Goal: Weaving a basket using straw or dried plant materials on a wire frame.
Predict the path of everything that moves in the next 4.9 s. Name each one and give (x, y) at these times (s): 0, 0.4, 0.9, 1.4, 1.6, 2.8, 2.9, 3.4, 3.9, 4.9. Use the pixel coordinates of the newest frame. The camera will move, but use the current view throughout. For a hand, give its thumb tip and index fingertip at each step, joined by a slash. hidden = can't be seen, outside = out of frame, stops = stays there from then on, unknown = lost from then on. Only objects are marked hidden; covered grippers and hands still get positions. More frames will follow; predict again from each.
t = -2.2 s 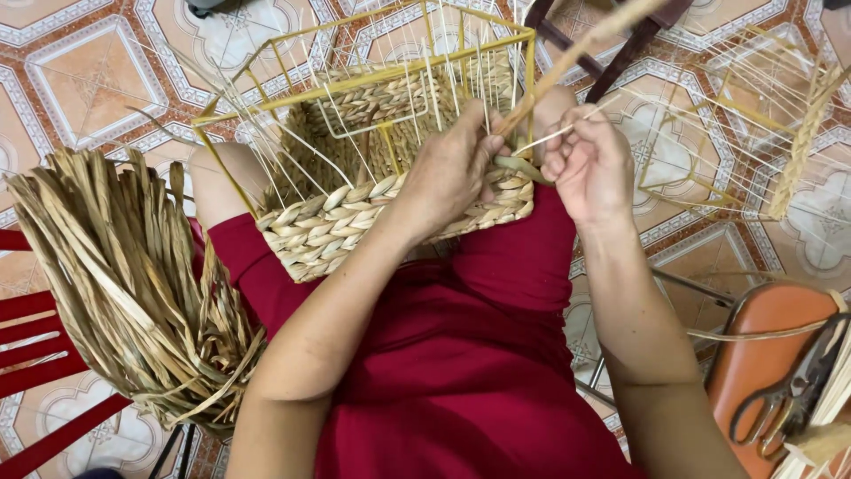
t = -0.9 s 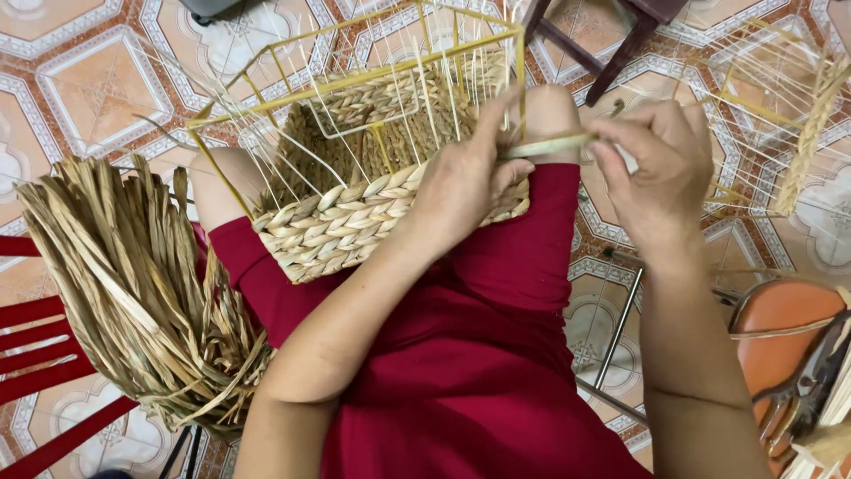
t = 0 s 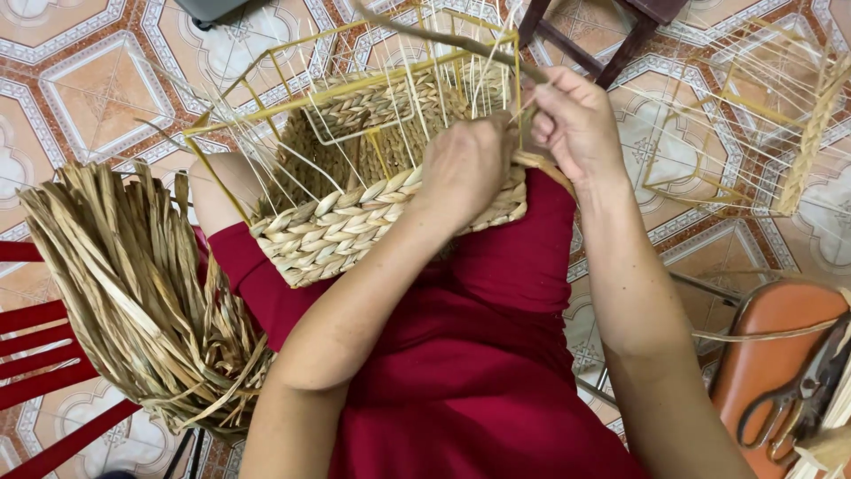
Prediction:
woven straw basket on yellow wire frame: (372, 157) (371, 155) (375, 155) (366, 161) (361, 146) (458, 102) (434, 121) (444, 149) (443, 156) (415, 168)
left hand: (499, 135)/(500, 135) (507, 125)/(508, 131) (512, 153)/(509, 135) (519, 127)/(514, 116) (521, 102)/(523, 56) unknown
right hand: (538, 89)/(528, 80) (568, 95)/(557, 97) (602, 141)/(567, 144) (530, 111)/(522, 102) (560, 107)/(553, 92) (615, 144)/(630, 115) (604, 159)/(625, 132) (595, 223)/(616, 202) (561, 228)/(581, 192) (302, 217)/(302, 205)

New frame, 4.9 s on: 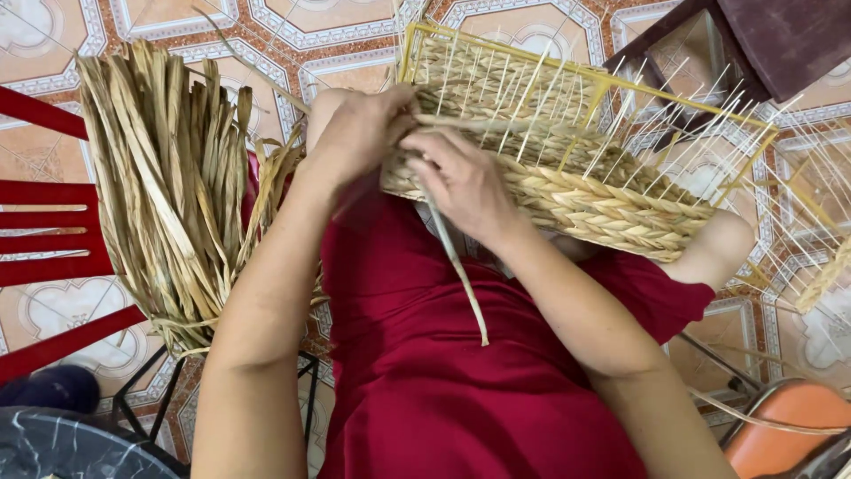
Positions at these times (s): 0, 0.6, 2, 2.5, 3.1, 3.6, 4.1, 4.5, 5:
woven straw basket on yellow wire frame: (558, 149) (558, 156) (561, 149) (561, 149) (559, 142) (565, 137) (561, 132) (566, 133) (566, 137)
long pale straw strip: hidden hidden (450, 143) (525, 175) (632, 221) (585, 207) (589, 202) (592, 211) (603, 228)
left hand: (408, 118)/(407, 113) (383, 104)/(386, 89) (314, 237)/(325, 224) (171, 236)/(157, 226) (394, 136)/(392, 125) (423, 115)/(418, 100) (414, 135)/(402, 130) (418, 104)/(414, 92) (426, 110)/(424, 110)
right hand: (412, 160)/(417, 148) (490, 171)/(500, 165) (585, 80)/(580, 82) unknown

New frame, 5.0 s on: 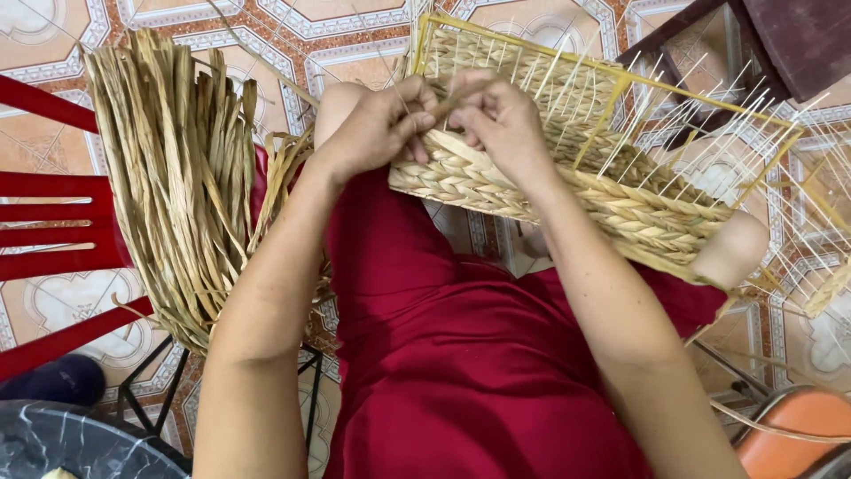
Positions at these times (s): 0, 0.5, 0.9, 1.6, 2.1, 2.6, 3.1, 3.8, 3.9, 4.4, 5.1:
long pale straw strip: (612, 243) (545, 230) (627, 273) (608, 135) (612, 115) (604, 189) (627, 220) (558, 234) (552, 229) (559, 276) (574, 214)
left hand: (434, 116)/(432, 117) (444, 121)/(452, 118) (436, 117)/(440, 88) (458, 121)/(449, 113) (459, 112)/(467, 105) (472, 117)/(478, 116) (470, 113)/(471, 102) (484, 129)/(471, 128) (486, 123)/(478, 128) (504, 132)/(512, 137) (504, 128)/(509, 122)
right hand: (461, 112)/(454, 88) (508, 146)/(520, 146) (491, 188)/(511, 175) (496, 137)/(490, 119) (516, 132)/(507, 128) (544, 176)/(561, 175) (506, 195)/(513, 185) (516, 131)/(515, 131) (518, 129)/(515, 130) (547, 175)/(562, 165) (586, 226)/(581, 207)

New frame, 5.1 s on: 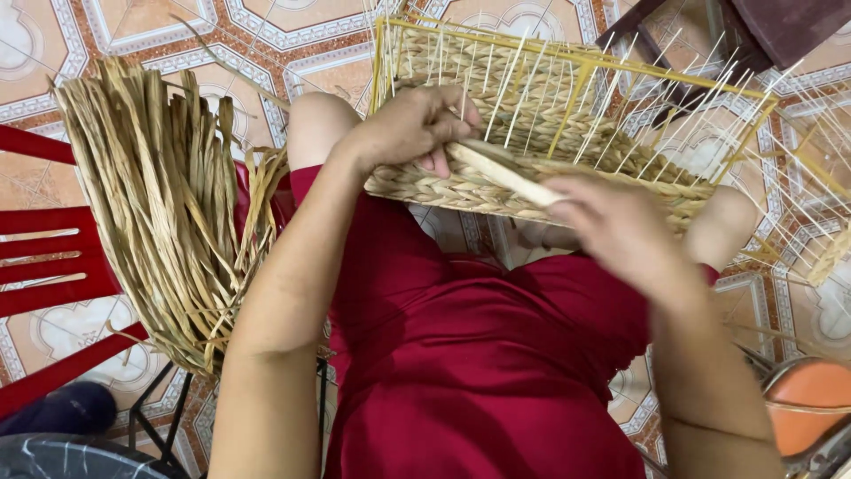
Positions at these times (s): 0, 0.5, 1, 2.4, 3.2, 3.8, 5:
long pale straw strip: (545, 197) (635, 54) (635, 56) (640, 178) (646, 219) (591, 235) (647, 156)
left hand: (465, 120)/(470, 113) (479, 132)/(462, 125) (471, 125)/(471, 131) (484, 110)/(477, 102) (495, 138)/(484, 134) (515, 135)/(527, 130) (512, 143)/(510, 143)
right hand: (557, 207)/(551, 189) (665, 184)/(660, 170) (540, 116)/(528, 118) (496, 215)/(524, 185) (515, 138)/(523, 137) (541, 173)/(557, 151) (545, 122)/(548, 97)

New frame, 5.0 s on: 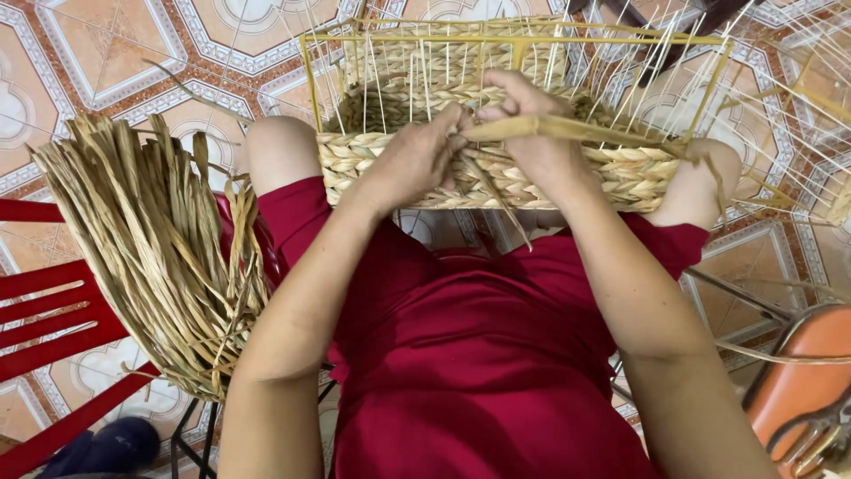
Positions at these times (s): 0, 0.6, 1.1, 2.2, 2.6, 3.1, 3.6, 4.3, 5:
woven straw basket on yellow wire frame: (503, 117) (500, 117) (490, 117) (488, 118) (500, 120) (494, 120) (483, 120) stops
long pale straw strip: (578, 130) (565, 149) (556, 152) (505, 161) (535, 178) (566, 224) stops
tan tapered straw strip: hidden hidden hidden hidden hidden hidden hidden (118, 221) (448, 182)
left hand: (461, 136)/(460, 136) (480, 137)/(481, 136) (436, 104)/(438, 103) (480, 123)/(466, 127) (493, 129)/(495, 123) (453, 141)/(456, 124) (152, 240)/(150, 238) (93, 250)/(110, 246) (404, 285)/(407, 253)
right hand: (489, 110)/(488, 84) (563, 154)/(571, 125) (534, 180)/(564, 149) (503, 134)/(497, 118) (520, 123)/(527, 87) (548, 147)/(548, 134) (606, 226)/(595, 222) (568, 201)/(558, 193) (471, 119)/(439, 97)

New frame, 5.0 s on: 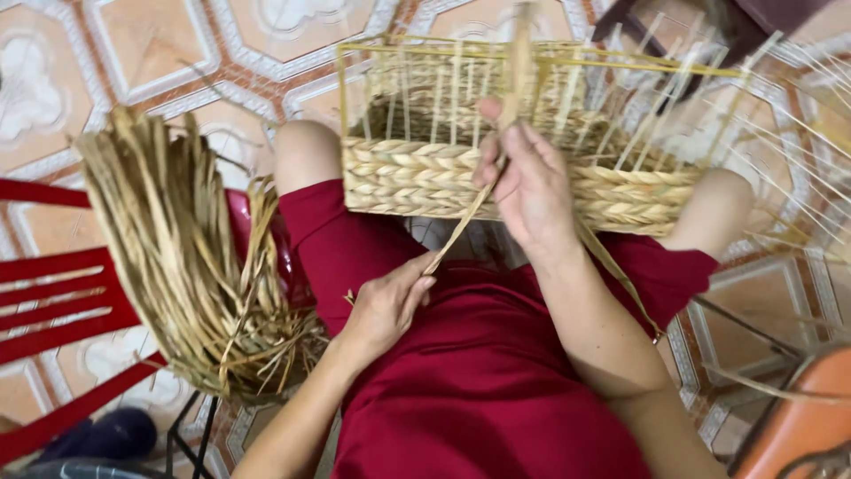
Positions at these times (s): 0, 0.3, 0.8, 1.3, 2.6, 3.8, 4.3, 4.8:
woven straw basket on yellow wire frame: (532, 133) (532, 133) (532, 133) (513, 134) (513, 133) (509, 135) (505, 135) (501, 136)
long pale straw strip: (601, 255) (601, 255) (601, 255) (601, 255) (601, 255) (681, 124) (656, 111) (633, 167)
tan tapered straw strip: (485, 186) (547, 200) (776, 283) (621, 190) (640, 203) (653, 231) (573, 216) (596, 247)
left hand: (432, 281)/(438, 252) (425, 298)/(430, 288) (418, 247)/(422, 240) (506, 148)/(504, 135) (507, 141)/(504, 154) (529, 150)/(521, 144) (534, 140)/(527, 148) (541, 145)/(539, 157)
right hand: (513, 128)/(485, 107) (663, 96)/(636, 70) outside (581, 177)/(585, 163) (543, 153)/(545, 143) (557, 149)/(560, 158) (605, 158)/(596, 148) (624, 178)/(631, 177)

